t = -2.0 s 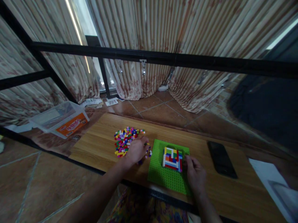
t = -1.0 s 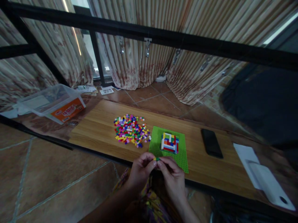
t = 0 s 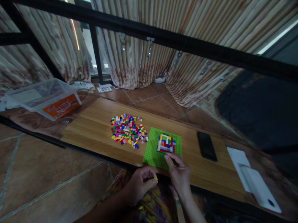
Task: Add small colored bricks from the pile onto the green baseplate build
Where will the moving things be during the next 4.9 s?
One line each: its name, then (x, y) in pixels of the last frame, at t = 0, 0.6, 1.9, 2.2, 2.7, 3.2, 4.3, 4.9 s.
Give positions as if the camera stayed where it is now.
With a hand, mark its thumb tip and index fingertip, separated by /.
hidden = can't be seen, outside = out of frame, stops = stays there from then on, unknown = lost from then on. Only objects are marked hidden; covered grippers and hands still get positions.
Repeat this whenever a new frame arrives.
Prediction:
small yellow brick: (156, 179) (146, 175) (175, 146) (174, 144) (173, 145) hidden hidden hidden
small green brick: (166, 155) (143, 144) hidden hidden hidden hidden hidden hidden
small blue brick: (137, 147) (137, 147) (137, 147) (137, 147) (137, 147) (137, 147) (136, 149) (143, 155)
small blue brick: (136, 146) (136, 146) (136, 146) (136, 146) (136, 146) (136, 146) (134, 149) (142, 154)
left hand: (159, 182)/(155, 182) (147, 175)/(147, 174) (148, 163)/(148, 168) (148, 164)/(148, 169) (148, 163)/(149, 169) (133, 158)/(134, 160) (132, 150)/(135, 150) (144, 154)/(144, 159)
right hand: (166, 157)/(165, 155) (146, 147)/(143, 143) (177, 147)/(176, 147) (174, 145)/(175, 145) (173, 144)/(174, 146) (175, 148)/(175, 150) (138, 151)/(136, 151) (145, 155)/(144, 156)

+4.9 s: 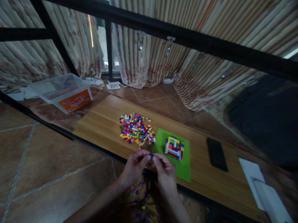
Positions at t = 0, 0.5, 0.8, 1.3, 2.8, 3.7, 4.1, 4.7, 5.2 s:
small blue brick: (152, 156) (173, 156) (178, 149) (178, 148) hidden hidden hidden hidden hidden
small blue brick: (150, 155) (159, 173) (158, 182) (158, 183) (158, 179) (155, 175) (155, 173) (174, 144) (172, 143)
left hand: (153, 156)/(152, 160) (162, 172)/(160, 177) (160, 182)/(158, 186) (159, 183)/(158, 186) (158, 179)/(157, 182) (154, 175)/(154, 179) (154, 174)/(156, 177) (155, 174)/(158, 177) (155, 175)/(158, 179)
right hand: (154, 157)/(152, 157) (174, 158)/(172, 157) (180, 150)/(178, 150) (179, 148)/(178, 149) (177, 151)/(174, 146) (155, 177)/(153, 173) (158, 175)/(154, 172) (177, 145)/(173, 145) (174, 143)/(171, 144)

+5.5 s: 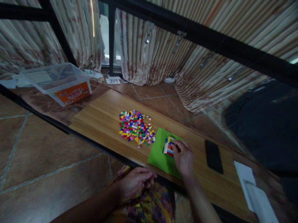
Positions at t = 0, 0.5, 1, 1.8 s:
right hand: (174, 144)/(171, 143) (174, 149)/(170, 144) (174, 148)/(170, 144) (133, 130)/(132, 129)

